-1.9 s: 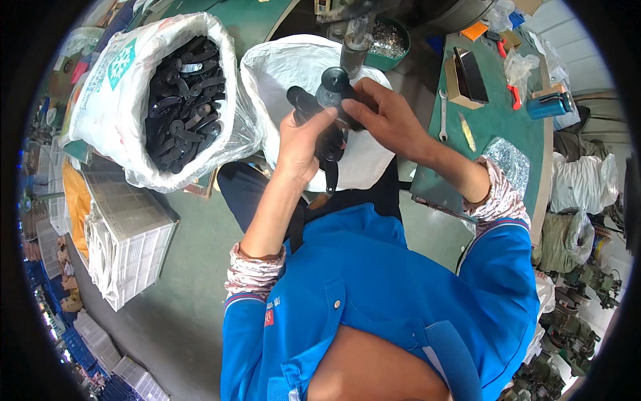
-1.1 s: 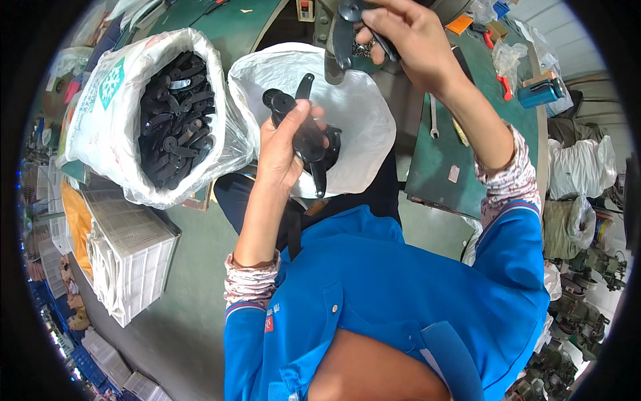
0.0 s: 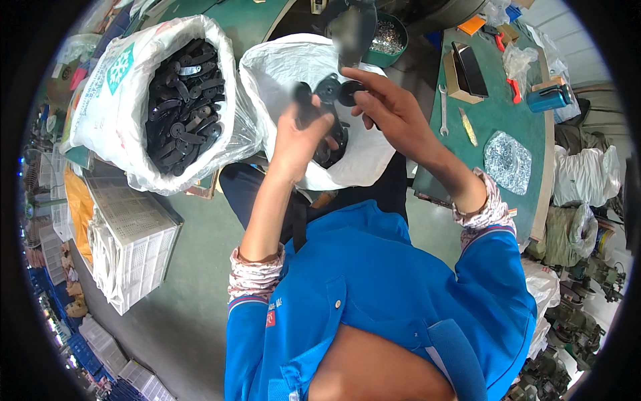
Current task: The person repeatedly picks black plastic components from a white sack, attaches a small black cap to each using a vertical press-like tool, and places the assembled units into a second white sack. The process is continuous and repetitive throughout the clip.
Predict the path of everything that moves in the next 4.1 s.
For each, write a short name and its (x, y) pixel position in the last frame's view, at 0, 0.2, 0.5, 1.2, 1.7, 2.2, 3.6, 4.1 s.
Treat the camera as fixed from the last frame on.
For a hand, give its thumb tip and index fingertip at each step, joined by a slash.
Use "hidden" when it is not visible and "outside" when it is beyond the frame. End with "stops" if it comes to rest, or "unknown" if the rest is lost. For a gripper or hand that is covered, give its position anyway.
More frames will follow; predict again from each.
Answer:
bunch of black plastic parts: (319, 108) (314, 110) (306, 107) (298, 96) (333, 136) (336, 127) hidden hidden
black plastic arm with round end: (352, 95) (348, 92) (383, 21) hidden hidden hidden hidden hidden
black plastic arm with round end: hidden hidden hidden (333, 115) (336, 106) (383, 16) hidden hidden
black plastic arm with round end: hidden hidden hidden hidden hidden hidden (360, 36) (351, 20)
left hand: (332, 117)/(326, 105) (337, 116)/(338, 106) (296, 89)/(317, 89) (283, 82)/(307, 81) (352, 124)/(349, 134) (343, 123)/(352, 111) (335, 110)/(361, 113) (332, 120)/(344, 113)
right hand: (361, 96)/(347, 76) (358, 87)/(344, 70) outside (337, 121)/(347, 113) (350, 104)/(325, 88) outside (382, 38)/(373, 18) outside

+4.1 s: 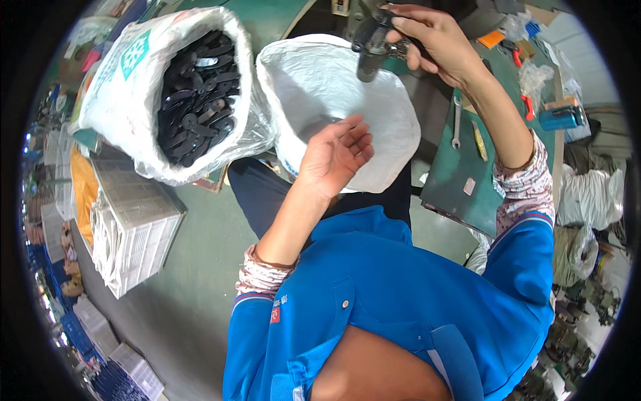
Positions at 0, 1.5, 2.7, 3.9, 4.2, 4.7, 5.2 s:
bunch of black plastic parts: hidden hidden hidden (176, 93) (198, 101) (175, 91) (167, 116)
left hand: (348, 125)/(360, 118) (241, 74)/(220, 49) (193, 86)/(192, 67) (187, 102)/(175, 82) (203, 112)/(194, 89) (183, 98)/(171, 82) (178, 105)/(171, 91)
right hand: (396, 4)/(382, 4) (373, 160)/(366, 145) (377, 163)/(370, 151) unknown

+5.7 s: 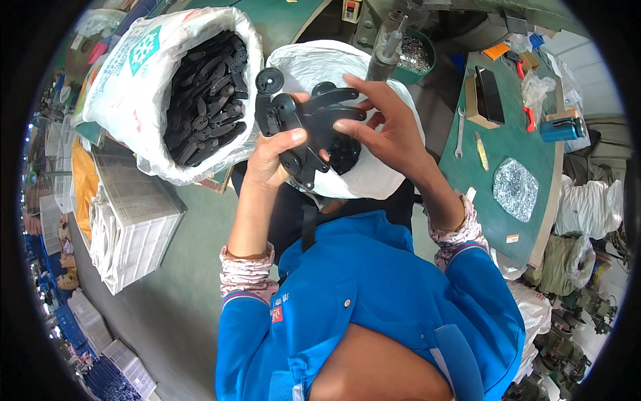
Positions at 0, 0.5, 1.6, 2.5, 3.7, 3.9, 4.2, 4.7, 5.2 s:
bunch of black plastic parts: (298, 122) (311, 126) (307, 128) (359, 177) (343, 146) (336, 147) (328, 152) (338, 166) (334, 163)
black plastic arm with round end: hidden hidden hidden (355, 127) (377, 38) (377, 38) hidden hidden hidden
black plastic arm with round end: hidden hidden hidden hidden hidden (373, 135) (412, 104) (385, 113) (369, 105)
left hand: (301, 133)/(306, 98) (306, 122)/(311, 97) (303, 124)/(301, 101) (368, 185)/(382, 155) (353, 134)/(347, 106) (342, 137)/(339, 110) (319, 138)/(340, 109) (318, 143)/(372, 115) (314, 138)/(367, 107)
right hand: (343, 125)/(351, 81) (372, 103)/(373, 91) (348, 140)/(352, 118) (374, 110)/(355, 95) (358, 146)/(361, 118) (378, 128)/(365, 123) (423, 105)/(400, 99) (403, 116)/(386, 96) (393, 110)/(383, 85)

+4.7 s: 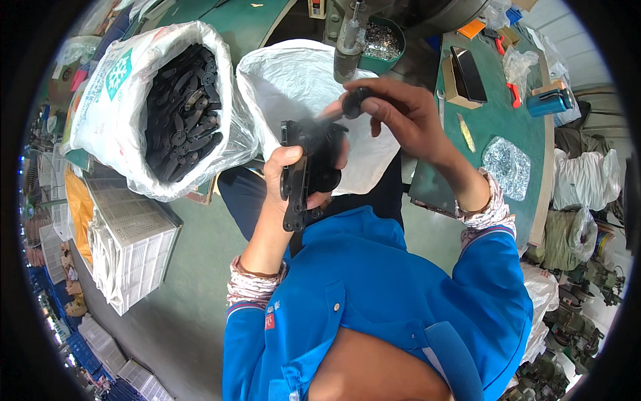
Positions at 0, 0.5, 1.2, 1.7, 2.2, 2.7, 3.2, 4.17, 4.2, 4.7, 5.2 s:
bunch of black plastic parts: (309, 165) (304, 163) (307, 143) (317, 147) (319, 152) (302, 143) (295, 141) (311, 147) (312, 147) (314, 144) (318, 136)
black plastic arm with round end: (349, 105) (333, 99) (369, 30) hidden hidden hidden hidden hidden hidden hidden hidden
black plastic arm with round end: hidden hidden hidden (361, 83) (350, 131) (409, 59) (388, 23) hidden hidden hidden hidden
black plastic arm with round end: hidden hidden hidden hidden hidden hidden hidden (334, 125) (334, 125) (377, 21) hidden
left hand: (284, 146)/(339, 110) (280, 141)/(332, 102) (296, 129)/(303, 100) (323, 130)/(319, 108) (333, 131)/(326, 122) (306, 133)/(305, 113) (297, 133)/(298, 110) (330, 135)/(332, 115) (331, 136)/(333, 115) (313, 126)/(312, 113) (322, 129)/(319, 115)
right hand: (368, 106)/(348, 88) (358, 101)/(346, 77) outside/(352, 8) (377, 65)/(357, 58) (354, 113)/(342, 105) (411, 51)/(396, 31) outside (342, 119)/(332, 115) (341, 119)/(332, 116) outside (346, 105)/(339, 91)

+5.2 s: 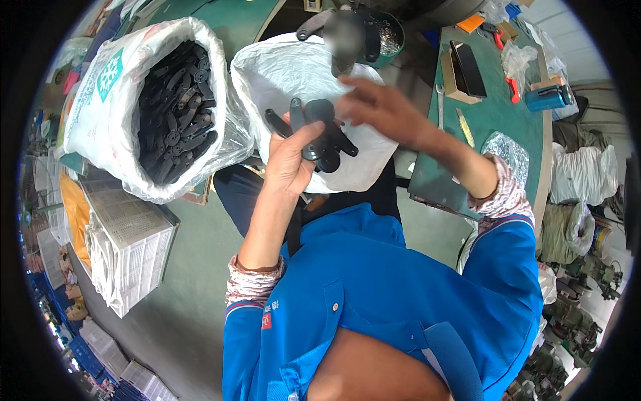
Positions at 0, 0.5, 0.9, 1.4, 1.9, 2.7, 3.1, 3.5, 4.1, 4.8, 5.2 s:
bunch of black plastic parts: (316, 132) (308, 133) (299, 131) (284, 119) (290, 124) hidden hidden hidden hidden hidden hidden
black plastic arm with round end: hidden (331, 108) (370, 26) (360, 20) hidden hidden hidden hidden hidden hidden hidden
black plastic arm with round end: hidden hidden hidden hidden (364, 85) (374, 42) (379, 19) (364, 26) hidden hidden hidden
black plastic arm with round end: hidden hidden hidden hidden hidden (328, 153) (325, 152) (318, 142) hidden hidden hidden
black plastic arm with round end: hidden hidden hidden hidden hidden hidden hidden hidden (373, 112) (380, 113) (332, 164)
left hand: (320, 125)/(316, 111) (326, 123)/(324, 108) (306, 114)/(304, 105) (277, 107)/(281, 95) (271, 109)/(298, 98) (321, 121)/(349, 122) (320, 125)/(348, 121) (293, 116)/(322, 106) (245, 134)/(213, 99) (196, 152)/(205, 97) (204, 154)/(208, 106)
right hand: (344, 101)/(337, 86) (344, 105)/(335, 91) (385, 30)/(372, 9) (365, 14)/(355, 20) (382, 68)/(377, 63) (344, 135)/(324, 118) outside (374, 34)/(361, 42) (389, 129)/(389, 126) (395, 131)/(393, 131) (336, 172)/(336, 163)

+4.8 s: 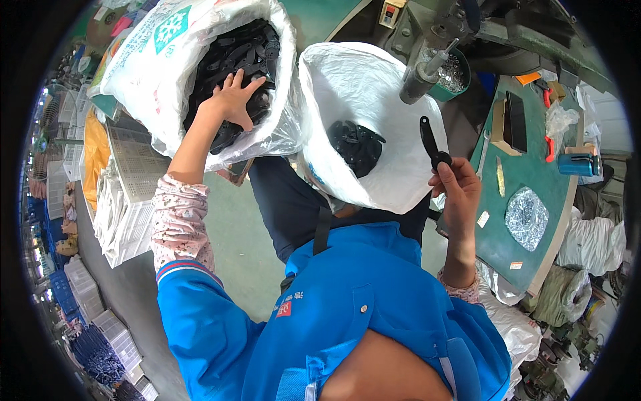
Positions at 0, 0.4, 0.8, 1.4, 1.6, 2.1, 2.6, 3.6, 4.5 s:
bunch of black plastic parts: hidden hidden hidden hidden hidden hidden (248, 92) (214, 79) (302, 118)
black plastic arm with round end: (433, 145) (377, 181) (261, 160) (283, 179) (283, 178) (285, 179) (288, 180) (361, 186) (378, 133)
left hand: (240, 130)/(262, 78) (247, 134)/(263, 88) (249, 132)/(266, 84) (247, 129)/(268, 78) (253, 121)/(267, 77) (252, 116)/(268, 87) (250, 107)/(253, 86) (228, 77)/(222, 73) (314, 124)/(311, 96)
right hand: (443, 166)/(440, 165) (380, 189)/(381, 180) (275, 156)/(277, 154) (292, 177)/(293, 177) (292, 176)/(294, 177) (295, 177)/(295, 177) (298, 177)/(299, 177) (361, 177)/(356, 177) (385, 139)/(375, 121)

